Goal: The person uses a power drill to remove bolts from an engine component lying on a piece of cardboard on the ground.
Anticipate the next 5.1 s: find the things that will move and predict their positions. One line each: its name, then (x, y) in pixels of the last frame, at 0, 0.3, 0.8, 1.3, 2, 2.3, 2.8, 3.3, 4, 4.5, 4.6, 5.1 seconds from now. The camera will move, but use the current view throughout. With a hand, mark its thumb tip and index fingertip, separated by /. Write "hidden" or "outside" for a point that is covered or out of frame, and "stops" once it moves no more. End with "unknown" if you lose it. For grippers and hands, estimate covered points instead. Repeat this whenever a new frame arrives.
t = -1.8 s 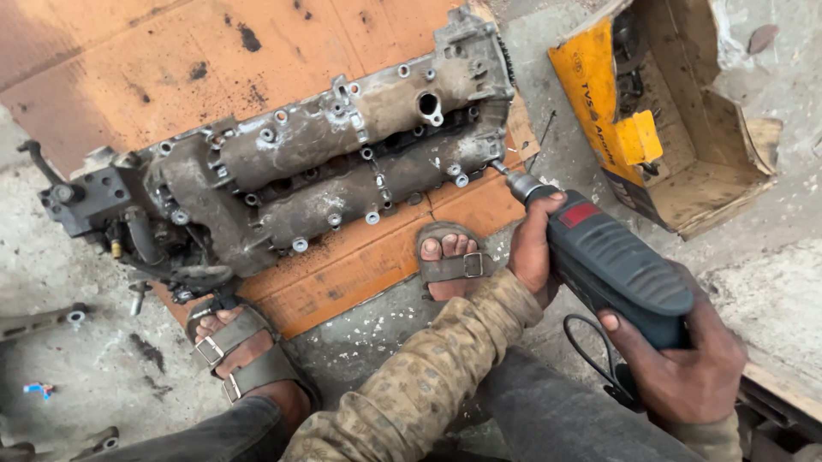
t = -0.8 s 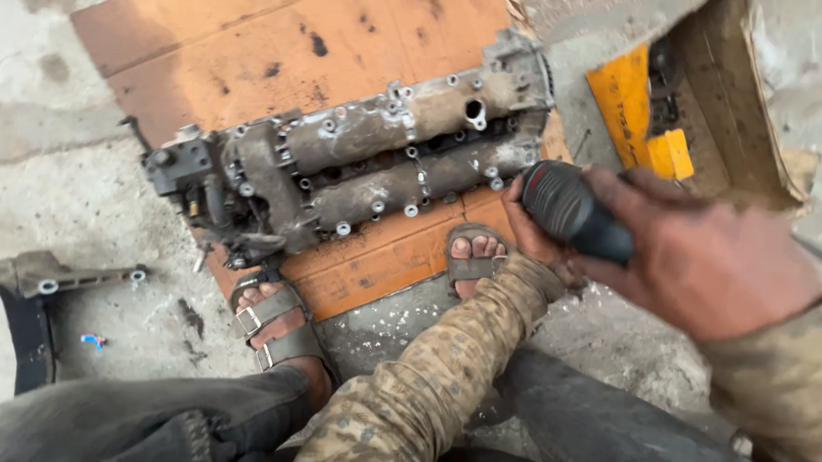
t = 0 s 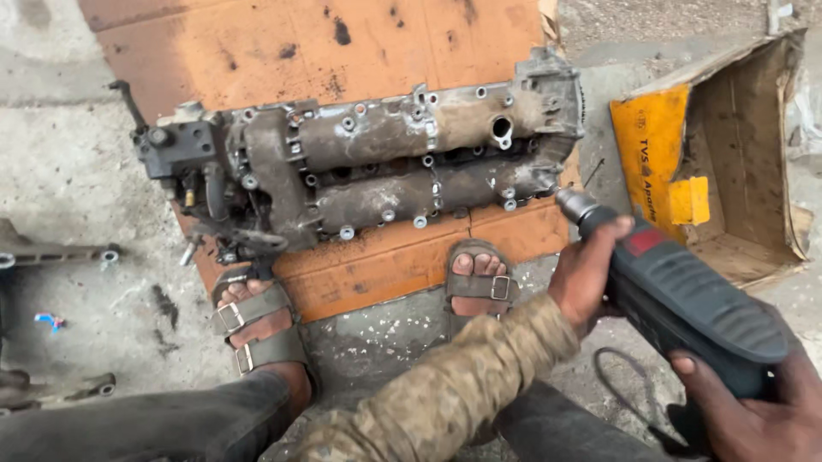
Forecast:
grey corded power drill: (687, 295) (666, 248) (670, 192) (670, 192) (675, 224) (672, 222) (659, 243) (685, 236) (666, 230) (730, 150) (719, 116) (758, 188)
narrow wire brush bit: (550, 187) (544, 170) (555, 184) (547, 175) (538, 164) (539, 162) (541, 160) (552, 150) (553, 156) (575, 126) (576, 121) (579, 137)
left hand: (619, 221)/(636, 249) (586, 180)/(647, 200) (593, 155)/(653, 148) (584, 146)/(634, 167) (585, 171)/(626, 195) (582, 162)/(606, 177) (586, 172)/(623, 199) (602, 165)/(636, 185) (590, 163)/(640, 177) (625, 95)/(686, 126) (619, 88)/(688, 103) (666, 116)/(677, 164)
right hand: (676, 358)/(720, 315) (648, 316)/(699, 242) (648, 263)/(684, 200) (653, 276)/(693, 215) (643, 282)/(689, 225) (644, 279)/(697, 225) (642, 304)/(706, 236) (665, 304)/(736, 230) (652, 296)/(722, 217) (725, 258)/(775, 200) (730, 247)/(774, 199) (775, 211)/(774, 200)

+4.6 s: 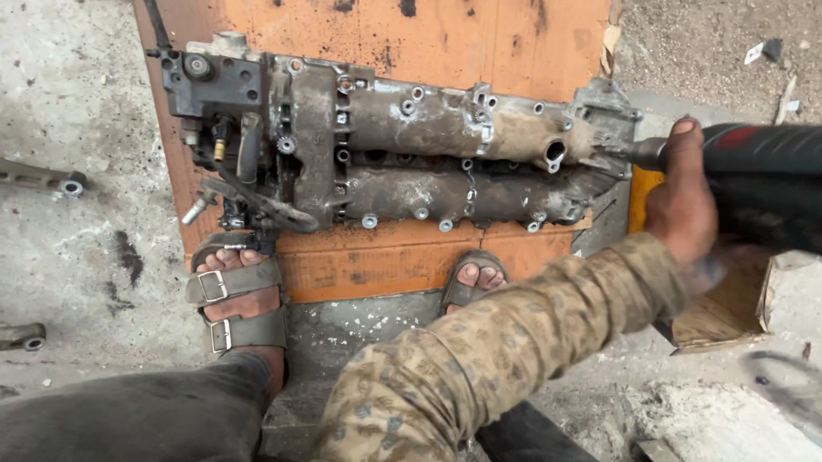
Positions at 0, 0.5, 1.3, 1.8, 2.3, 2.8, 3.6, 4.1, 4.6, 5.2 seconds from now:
grey corded power drill: (758, 180) (768, 253) (802, 209) (783, 221) outside outside (820, 159) (819, 161) (794, 68) (742, 179)
narrow wire brush bit: (611, 150) (603, 166) (621, 149) (606, 135) (622, 149) (643, 137) (621, 128) (612, 109) (625, 122) (583, 98)
left hand: (681, 131)/(728, 159) (708, 168)/(685, 211) (700, 153)/(708, 189) (710, 146)/(705, 205) (709, 159)/(746, 196) (736, 165)/(740, 198) (714, 123)/(768, 145) (705, 106)/(739, 144) (681, 55)/(694, 135) (668, 112)/(667, 166)
right hand: (738, 305)/(771, 263) (791, 281)/(769, 264) (813, 282)/(815, 289) (761, 263)/outside outside (803, 316)/(818, 327) (768, 206)/(806, 181) (737, 164)/(796, 99) (795, 133)/(750, 124) (725, 247)/outside

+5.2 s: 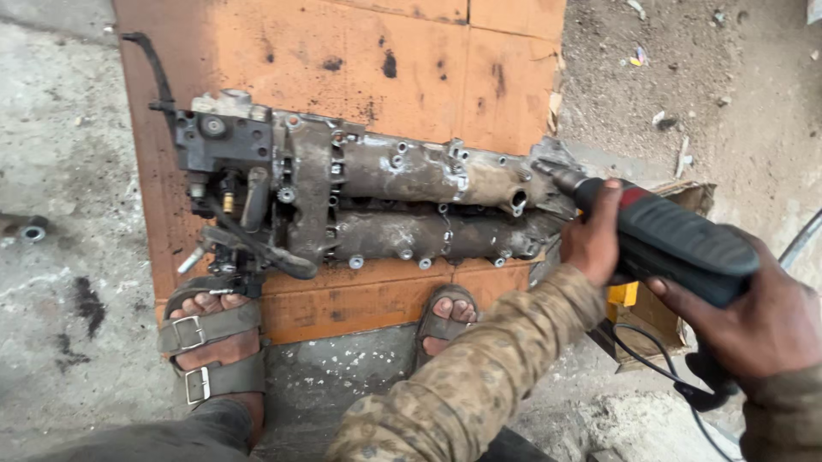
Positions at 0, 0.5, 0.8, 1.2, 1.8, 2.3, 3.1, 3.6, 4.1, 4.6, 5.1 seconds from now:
grey corded power drill: (668, 237) (670, 210) (630, 172) (666, 212) (648, 202) (636, 200) (622, 207) (612, 232) (595, 280) (582, 288) (553, 328)
narrow wire brush bit: (542, 167) (542, 158) (535, 162) (527, 165) (506, 159) (484, 158) (483, 157) (488, 153) (529, 143) (479, 134) (548, 146)
left hand: (611, 184)/(608, 222) (598, 167)/(616, 197) (562, 151)/(618, 162) (592, 162)/(604, 208) (574, 152)/(598, 186) (560, 153)/(582, 189) (558, 158)/(580, 183) (575, 174)/(576, 192) (595, 229)/(594, 240) (572, 229)/(577, 234) (549, 244)/(565, 251)
right hand: (662, 293)/(724, 247) (660, 259)/(710, 198) (624, 223)/(682, 160) (666, 258)/(707, 215) (651, 251)/(669, 207) (640, 253)/(666, 198) (619, 254)/(653, 207) (594, 260)/(624, 213) (558, 291)/(584, 236) (566, 346)/(599, 283) (588, 393)/(575, 305)

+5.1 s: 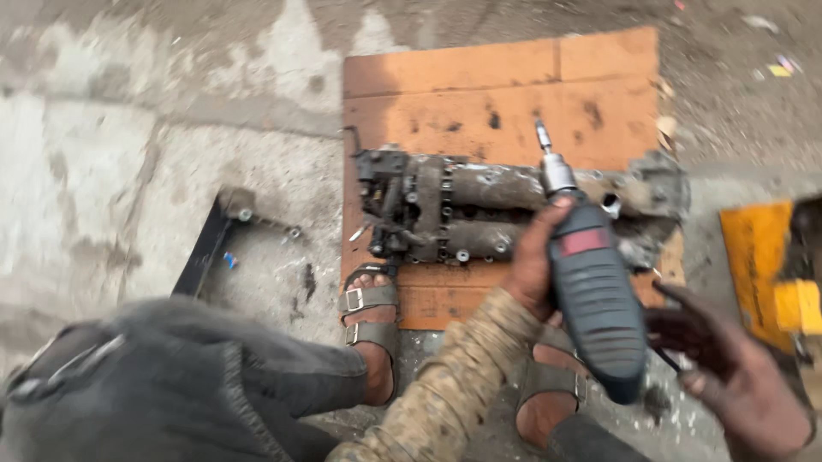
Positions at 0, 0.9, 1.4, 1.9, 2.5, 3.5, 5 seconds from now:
grey corded power drill: (591, 282) (580, 359) (583, 362) (560, 358) (548, 343) (567, 338) (601, 386)
narrow wire brush bit: (542, 133) (679, 227) (671, 221) (652, 232) (616, 234) (640, 217) (710, 266)
T-handled chuck key: hidden (648, 437) (648, 437) (648, 437) (648, 437) hidden outside
wire cup brush: (656, 402) (651, 398) (634, 399) stops
left hand: (562, 204)/(595, 216) (605, 290)/(625, 331) (609, 282)/(620, 329) (584, 269)/(601, 332) (545, 268)/(573, 340) (566, 266)/(586, 334) (648, 317)/(642, 360)
right hand: (664, 369)/(659, 289) (616, 408)/(641, 387) (610, 401)/(625, 389) (659, 315)/(675, 299) (576, 393)/(575, 378) (559, 419)/(568, 387) (704, 345)/(716, 321)

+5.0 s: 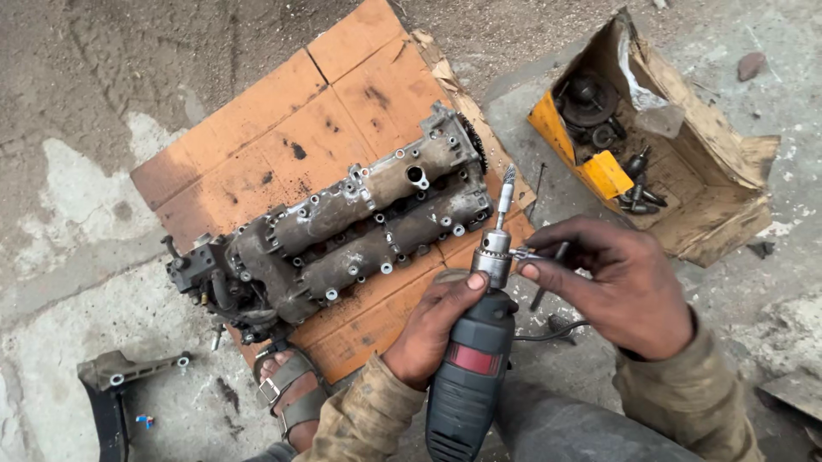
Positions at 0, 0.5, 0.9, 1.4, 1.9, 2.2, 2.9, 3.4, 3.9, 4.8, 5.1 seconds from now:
grey corded power drill: (473, 362) (491, 372) (483, 367) (477, 344) (465, 331) (469, 341) (466, 376) (451, 362) (464, 379) (460, 400) (459, 399)
narrow wire brush bit: (506, 194) (492, 197) (477, 195) (490, 176) (474, 167) (479, 172) (555, 208) (633, 273) (682, 313) stops
T-handled chuck key: (545, 267) (538, 245) (528, 228) (516, 206) (503, 228) (512, 223) (524, 278) (514, 255) (569, 291) (563, 325) (560, 326)
wire cup brush: (578, 320) (578, 320) (578, 320) (578, 320) (578, 320) (578, 320) (578, 320) (578, 320) (575, 304) (563, 230) (558, 240)
left hand: (474, 276)/(506, 310) (493, 293)/(507, 320) (461, 277)/(491, 297) (441, 246)/(498, 281) (443, 238)/(487, 262) (445, 248)/(495, 283) (470, 294)/(504, 308) (447, 278)/(488, 280) (485, 305)/(500, 332) (483, 327)/(512, 342) (478, 324)/(508, 347)
right hand: (532, 271)/(535, 241) (516, 246)/(512, 250) (497, 207)/(497, 218) (516, 228)/(499, 183) (496, 255)/(488, 247) (528, 233)/(535, 177) (521, 225)/(490, 171) (595, 297)/(619, 254) (560, 328)/(571, 296) (584, 238)/(577, 158) (587, 253)/(570, 166)

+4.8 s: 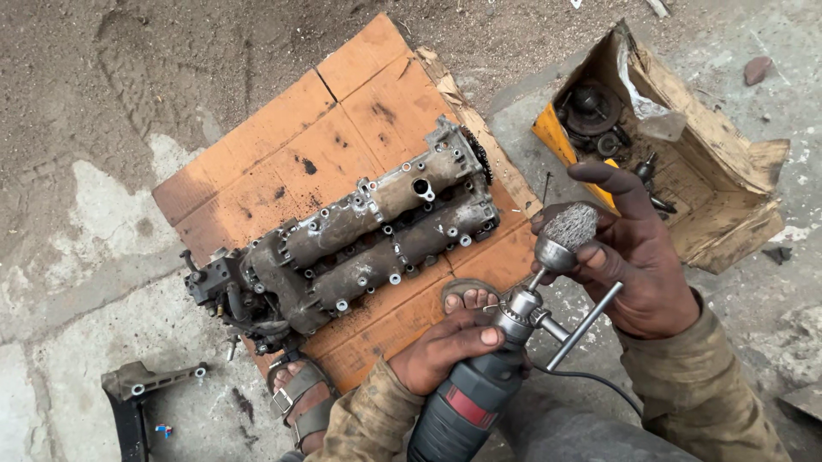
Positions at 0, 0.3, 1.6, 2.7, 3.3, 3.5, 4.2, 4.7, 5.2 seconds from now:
grey corded power drill: (470, 404) (469, 403) (487, 391) (503, 369) (511, 375) (513, 359) (522, 347) (507, 357) (501, 379)
T-handled chuck key: (570, 332) (567, 333) (579, 301) (559, 264) (558, 260) (555, 238) (530, 227) (543, 230) (552, 252)
wire cup brush: (564, 239) (559, 248) (548, 233) (519, 206) (511, 209) (509, 193) (487, 193) (494, 194) (521, 210)
left hand: (491, 333)/(521, 348) (486, 331)/(517, 353) (496, 312)/(525, 337) (498, 287)/(523, 315) (508, 293)/(524, 315) (499, 277)/(521, 296) (498, 268)/(522, 289) (484, 275)/(511, 300) (483, 291)/(517, 317)
right hand: (585, 247)/(579, 171) (589, 260)/(572, 179) (568, 258)/(551, 189) (586, 269)/(615, 235) (575, 237)/(569, 289) (559, 255)/(581, 235) (546, 204)/(528, 215) (547, 234)/(536, 215) (550, 257)/(555, 243)

